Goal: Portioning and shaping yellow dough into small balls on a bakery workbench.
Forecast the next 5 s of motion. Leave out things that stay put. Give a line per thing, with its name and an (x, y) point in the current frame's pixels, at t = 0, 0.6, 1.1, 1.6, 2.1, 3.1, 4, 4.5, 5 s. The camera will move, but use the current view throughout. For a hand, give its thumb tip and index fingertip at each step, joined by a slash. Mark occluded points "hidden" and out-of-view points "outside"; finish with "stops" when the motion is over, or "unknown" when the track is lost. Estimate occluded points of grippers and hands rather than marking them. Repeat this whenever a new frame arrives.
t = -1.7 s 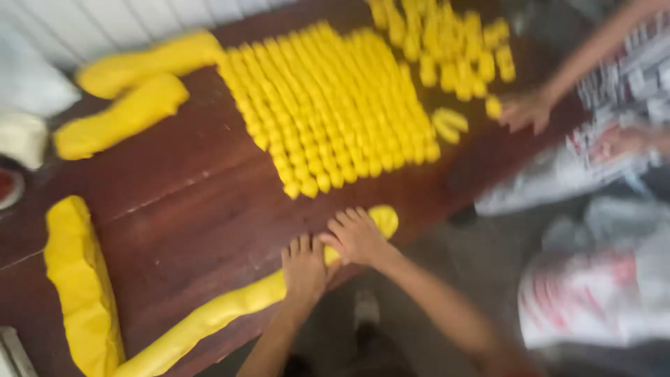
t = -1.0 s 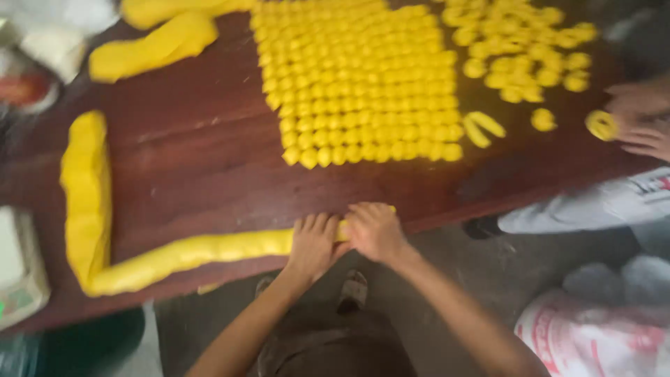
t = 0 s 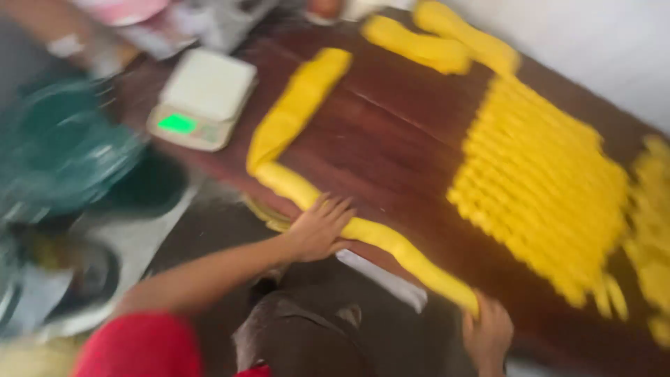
long yellow dough rope: (361, 230) (384, 221) (416, 204) (396, 216) (366, 193) (371, 173) (362, 176) (354, 179) (386, 178)
left hand: (350, 245)/(352, 209) (336, 210)/(350, 189) (470, 214)/(483, 187) (363, 230)/(380, 191) (306, 145)/(319, 136) (424, 231)/(426, 200) (477, 255)/(492, 228) (404, 245)/(408, 208) (390, 195)/(390, 162)
right hand: (463, 307)/(475, 288) (518, 303)/(540, 287) (518, 237)/(561, 238) (506, 322)/(530, 312) (530, 293)/(551, 281) (446, 289)/(489, 283) (483, 252)/(522, 246) (478, 317)/(515, 304) (493, 289)/(527, 271)

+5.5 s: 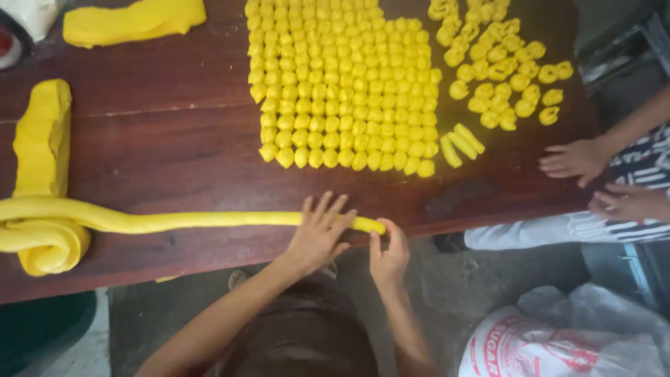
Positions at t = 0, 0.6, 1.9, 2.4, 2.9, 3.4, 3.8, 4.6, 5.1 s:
long yellow dough rope: (167, 221) (60, 228) (58, 216) (46, 210) (6, 202) (29, 210) (59, 212) (29, 206) (26, 201)
small yellow dough ball: hidden hidden hidden hidden hidden (229, 230) (242, 126) (232, 123) (232, 123)
left hand: (347, 247)/(354, 212) (241, 261)/(238, 227) (133, 217)/(139, 216) (128, 185)/(126, 162) (115, 229)/(135, 211) (136, 210)/(146, 215) (137, 215)/(148, 214) (126, 211)/(146, 165) (132, 236)/(145, 229)
right hand: (375, 231)/(383, 220) (253, 245)/(265, 226) (240, 110)/(242, 93) (197, 153)/(210, 123) (115, 209)/(115, 197) (217, 225)/(228, 218) (238, 133)/(247, 116) (135, 206)/(145, 185) (172, 200)/(185, 198)

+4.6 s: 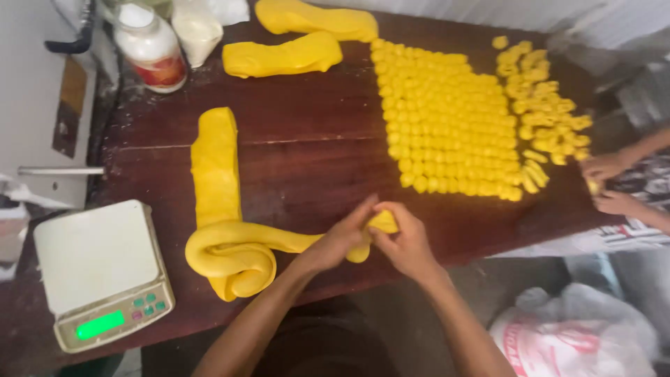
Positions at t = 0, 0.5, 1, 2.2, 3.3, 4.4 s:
long yellow dough rope: (256, 235) (257, 229) (273, 238) (304, 214) (239, 241) (229, 235)
small yellow dough ball: hidden (405, 231) (393, 166) (385, 164) stops
small yellow dough ball: hidden hidden hidden (419, 227) (382, 180) (382, 180)
left hand: (367, 234)/(373, 190) (390, 256)/(395, 249) (333, 261)/(336, 261) (422, 238)/(419, 228) (340, 229)/(331, 209) (343, 251)/(341, 255)
right hand: (372, 228)/(377, 208) (391, 221)/(400, 219) (390, 167)/(402, 155) (406, 227)/(415, 217) (358, 243)/(361, 214) (362, 234)/(366, 239)

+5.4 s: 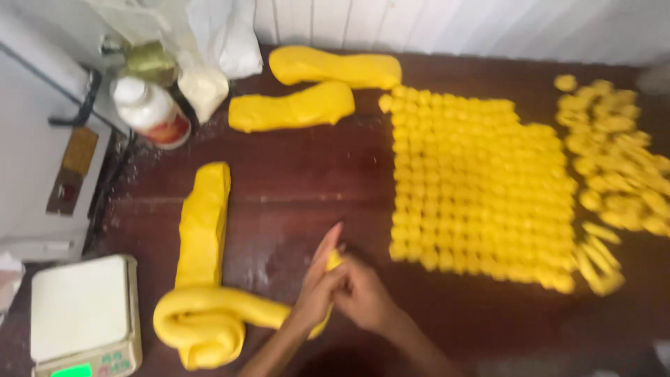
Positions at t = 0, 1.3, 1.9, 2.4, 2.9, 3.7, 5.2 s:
long yellow dough rope: (215, 303) (243, 307) (194, 302) (215, 294) (243, 289) (224, 281) (211, 282)
small yellow dough ball: hidden hidden (313, 291) (372, 269) (394, 114) (401, 114) (401, 114)
small yellow dough ball: hidden hidden hidden hidden hidden (357, 297) (400, 127)
left hand: (342, 270)/(337, 230) (309, 275)/(312, 271) (309, 317)/(319, 296) (346, 332)/(341, 333) (337, 278)/(339, 280) (335, 318)/(343, 299) (312, 301)/(325, 271)
right hand: (330, 285)/(332, 259) (385, 112)/(407, 91) (291, 301)/(294, 279) (350, 269)/(367, 268) (387, 121)/(403, 105) (329, 289)/(339, 284) (303, 282)/(308, 258)

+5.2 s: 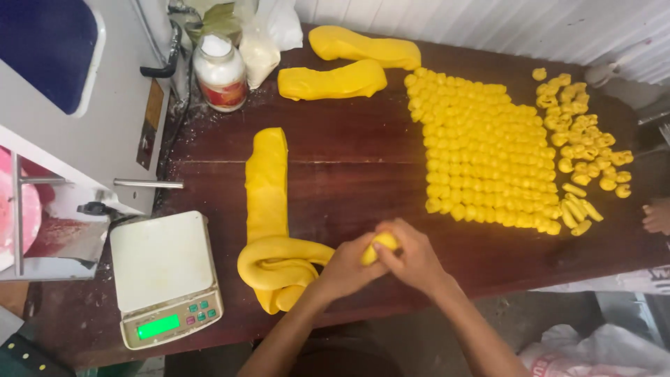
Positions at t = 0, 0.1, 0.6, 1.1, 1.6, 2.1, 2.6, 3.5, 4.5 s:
long yellow dough rope: (283, 253) (284, 252) (306, 246) (292, 256) (286, 242) (301, 247) (299, 250) (289, 248) (291, 242)
small yellow dough ball: (385, 242) (391, 248) (426, 206) (419, 128) stops
small yellow dough ball: hidden hidden hidden hidden (383, 219) (412, 258) (432, 141) (420, 136) (420, 136)
small yellow dough ball: hidden hidden hidden hidden hidden hidden hidden (376, 250) (428, 146)
left hand: (385, 263)/(388, 238) (392, 263)/(393, 245) (385, 236)/(383, 236) (355, 239)/(354, 244) (366, 234)/(363, 192) (407, 279)/(410, 274) (366, 240)/(367, 245) (369, 260)/(374, 251) (353, 216)/(347, 200)
right hand: (380, 244)/(383, 222) (383, 252)/(387, 238) (408, 210)/(422, 207) (413, 131)/(428, 121) (368, 230)/(372, 211) (405, 251)/(411, 249) (428, 148)/(438, 137) (359, 246)/(370, 240) (409, 178)/(424, 157)

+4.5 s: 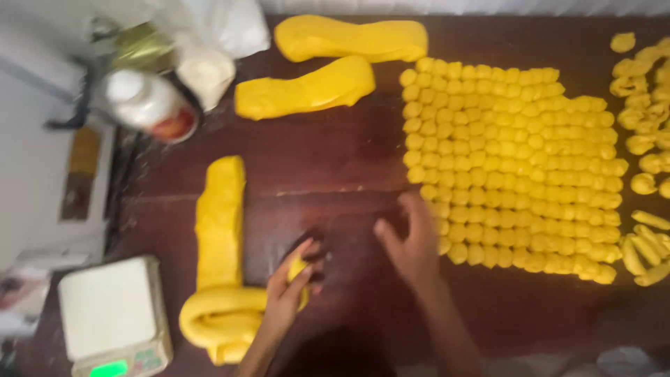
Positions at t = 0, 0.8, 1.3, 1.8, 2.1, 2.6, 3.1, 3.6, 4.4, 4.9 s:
long yellow dough rope: (228, 305) (219, 320) (254, 309) (225, 293) (217, 291) (328, 292) (402, 262) (384, 315) (296, 319) (307, 291)
small yellow dough ball: hidden (332, 325) (416, 216) (405, 181) stops
small yellow dough ball: hidden hidden hidden hidden hidden hidden hidden hidden (415, 364) (394, 326)
left hand: (309, 269)/(309, 244) (291, 373)/(292, 368) (349, 317)/(335, 261) (192, 303)/(176, 282) (199, 302)/(178, 290) (307, 320)/(302, 291) (403, 232)/(386, 196) (394, 354)/(379, 316) outside/(410, 350) outside
right hand: (380, 227)/(404, 198) (322, 311)/(330, 309) (409, 218)/(420, 209) (353, 267)/(365, 240) (297, 297)/(304, 281) (463, 318)/(470, 303) (475, 252)/(526, 234) (496, 325)/(519, 308) (400, 356)/(410, 345) (379, 317)/(394, 319)

